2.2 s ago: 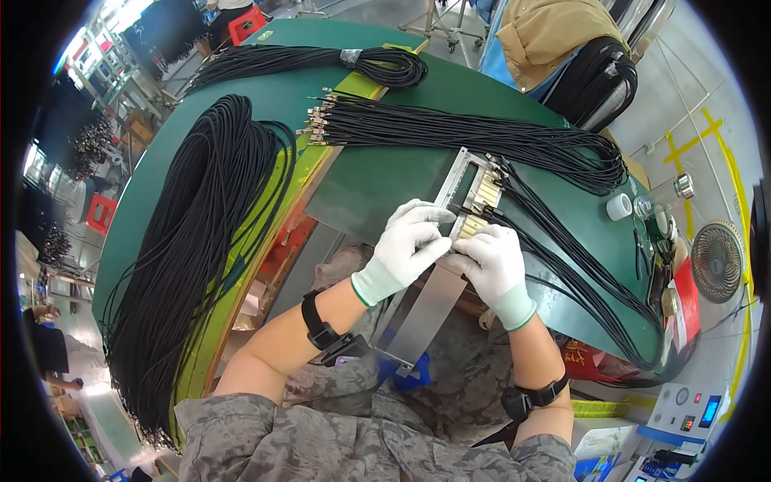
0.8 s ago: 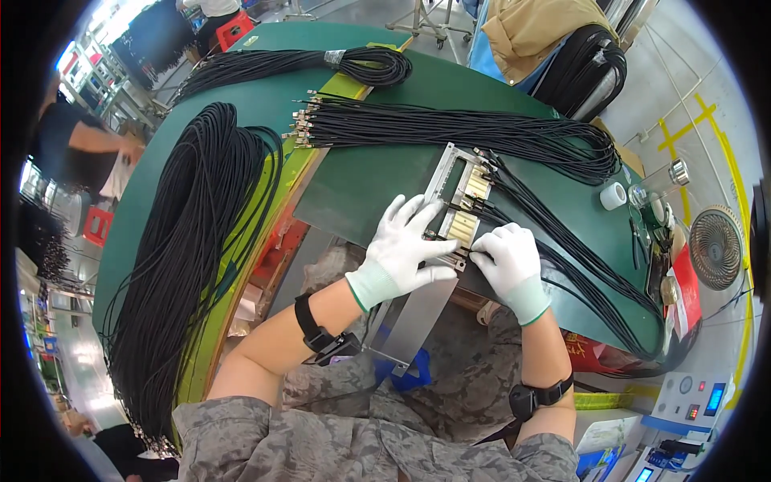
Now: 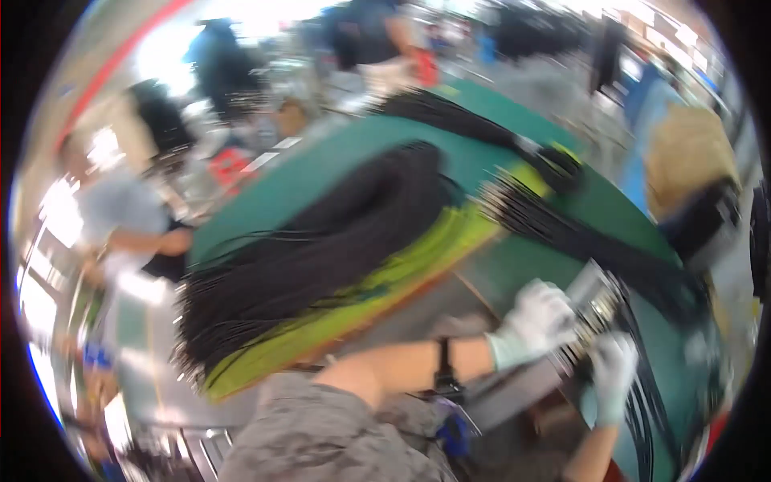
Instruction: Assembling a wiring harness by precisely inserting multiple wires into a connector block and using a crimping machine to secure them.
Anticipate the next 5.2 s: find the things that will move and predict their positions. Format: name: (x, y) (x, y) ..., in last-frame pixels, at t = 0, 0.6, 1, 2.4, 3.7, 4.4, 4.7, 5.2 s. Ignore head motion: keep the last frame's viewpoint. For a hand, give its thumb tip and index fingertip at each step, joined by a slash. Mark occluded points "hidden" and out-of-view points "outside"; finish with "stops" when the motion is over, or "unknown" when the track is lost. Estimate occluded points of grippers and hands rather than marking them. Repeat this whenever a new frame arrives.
black cable with metal connector: hidden hidden hidden hidden (607, 324) (577, 339) stops
left hand: (570, 330)/(567, 321) (573, 346)/(571, 339) (566, 337)/(564, 332) (556, 308)/(558, 305) (563, 348)/(572, 339) (570, 337)/(569, 331) stops
right hand: (594, 352)/(598, 348) (579, 353)/(587, 346) (577, 351)/(583, 345) (589, 353)/(592, 352) (600, 341)/(605, 338) (568, 345)/(576, 337) (566, 348)/(574, 341) (573, 349)/(581, 343)

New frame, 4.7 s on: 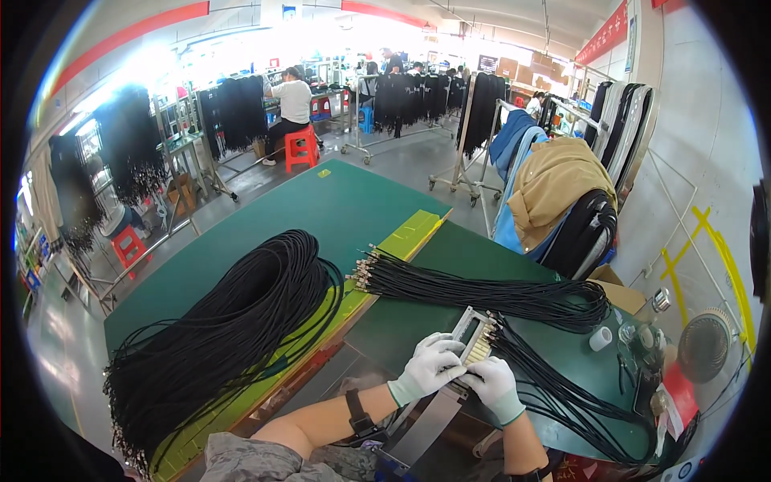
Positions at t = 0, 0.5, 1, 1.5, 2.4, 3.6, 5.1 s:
black cable with metal connector: hidden hidden hidden hidden (499, 348) (469, 367) (459, 360)
left hand: (460, 370)/(458, 365) (463, 371)/(458, 368) (446, 352)/(444, 352) (441, 342)/(443, 340) (460, 380)/(465, 368) (463, 367)/(459, 363) (455, 358)/(450, 359)
right hand: (460, 379)/(466, 371) (468, 378)/(475, 371) (476, 377)/(482, 369) (484, 370)/(487, 368) (494, 358)/(501, 354) (467, 373)/(470, 366) (457, 367)/(463, 361)

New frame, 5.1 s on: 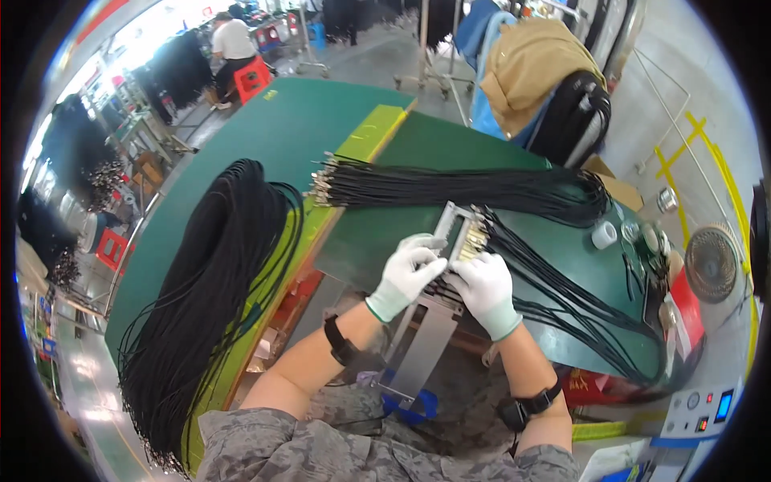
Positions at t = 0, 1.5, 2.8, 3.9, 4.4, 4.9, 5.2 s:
black cable with metal connector: hidden (495, 252) (472, 268) hidden hidden (463, 273) (463, 273)
black cable with metal connector: hidden hidden hidden (493, 250) (455, 262) (473, 264) (473, 265)
left hand: (443, 268)/(439, 269) (458, 289)/(463, 273) (426, 248)/(425, 246) (458, 280)/(464, 265) (446, 258)/(441, 255) (430, 243)/(430, 241) (428, 242)/(430, 238)
right hand: (447, 278)/(453, 271) (493, 261)/(498, 255) (485, 271)/(486, 269) (494, 258)/(499, 254) (463, 270)/(465, 263) (488, 267)/(492, 268) (488, 270)/(491, 271)

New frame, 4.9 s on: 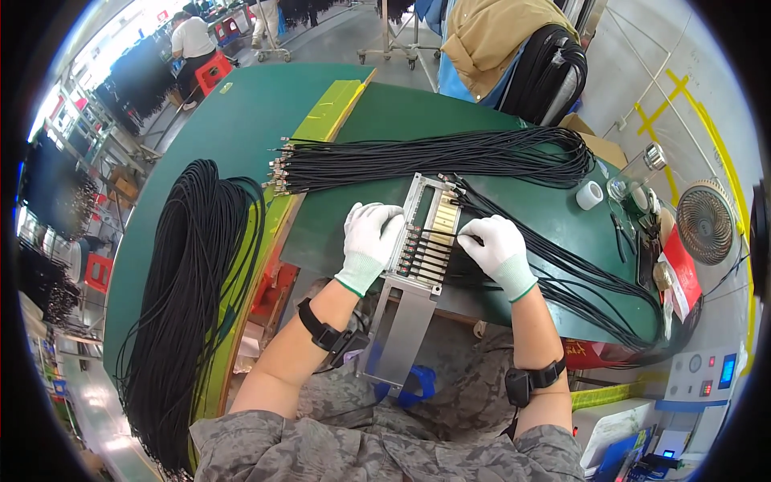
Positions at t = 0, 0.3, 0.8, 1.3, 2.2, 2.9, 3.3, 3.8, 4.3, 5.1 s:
black cable with metal connector: hidden hidden hidden (469, 220) (451, 220) (444, 231) (450, 227) (448, 231) (446, 232) (442, 233)
left hand: (398, 218)/(398, 215) (395, 216)/(397, 213) (437, 255)/(441, 233) (435, 251)/(441, 233) (425, 232)/(423, 223) (404, 216)/(400, 213) (404, 215)/(401, 212) (431, 243)/(435, 225) (426, 225)/(422, 219) (404, 208)/(402, 204)
right hand: (463, 237)/(467, 237) (463, 240)/(467, 240) (459, 240)/(464, 236) (471, 229)/(475, 220) (468, 223)/(472, 215) (458, 236)/(461, 230) (463, 230)/(466, 227) (459, 233)/(462, 228) (462, 223)/(466, 215) (465, 229)/(469, 226)

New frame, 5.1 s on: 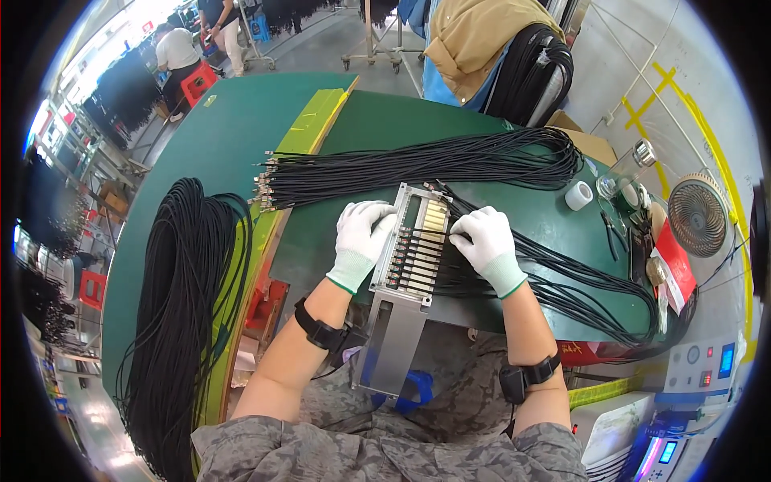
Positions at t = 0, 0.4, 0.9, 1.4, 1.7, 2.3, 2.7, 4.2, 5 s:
black cable with metal connector: hidden hidden (452, 211) (432, 229) (437, 227) (437, 226) (439, 225) hidden (433, 237)
left hand: (392, 218)/(390, 214) (394, 217)/(396, 214) (425, 246)/(427, 228) (417, 229)/(413, 224) (404, 223)/(400, 222) (391, 214)/(392, 209) (419, 228)/(419, 216) (395, 216)/(388, 212) (403, 219)/(401, 213)
right hand: (455, 236)/(458, 234) (453, 231)/(456, 228) (458, 227)/(462, 223) (443, 231)/(448, 224) (445, 235)/(447, 227) (451, 228)/(450, 224) (448, 228)/(448, 222) (451, 228)/(450, 219) (453, 233)/(455, 229)

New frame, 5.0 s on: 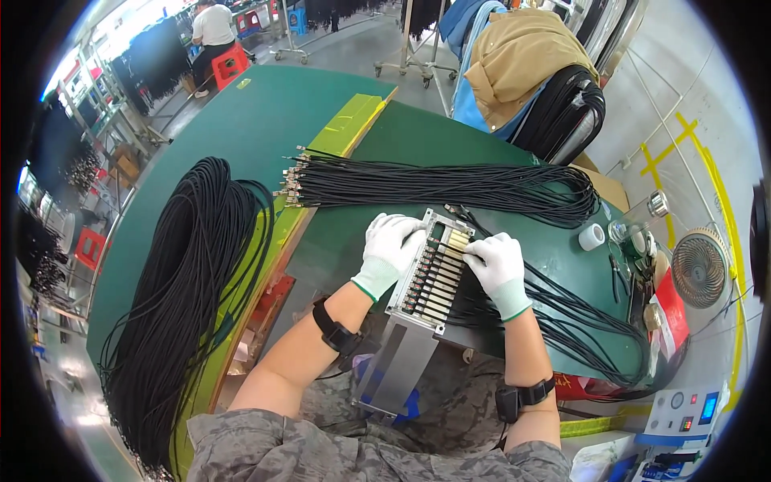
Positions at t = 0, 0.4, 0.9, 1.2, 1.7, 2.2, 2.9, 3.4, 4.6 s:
black cable with metal connector: hidden hidden (491, 231) (488, 232) (488, 230) (467, 237) (476, 235) (483, 237) (459, 245)
left hand: (423, 236)/(422, 230) (438, 255)/(441, 239) (459, 264)/(461, 250) (457, 264)/(460, 251) (457, 263)/(461, 249) (452, 237)/(442, 238) (443, 227)/(433, 228) (454, 236)/(443, 231) (434, 242)/(435, 227)
right hand: (468, 256)/(471, 253) (462, 251)/(462, 249) (496, 239)/(500, 231) (494, 241)/(498, 236) (496, 239)/(497, 232) (481, 245)/(480, 237) (490, 249)/(486, 239) (486, 257)/(491, 241) (469, 250)/(469, 245)

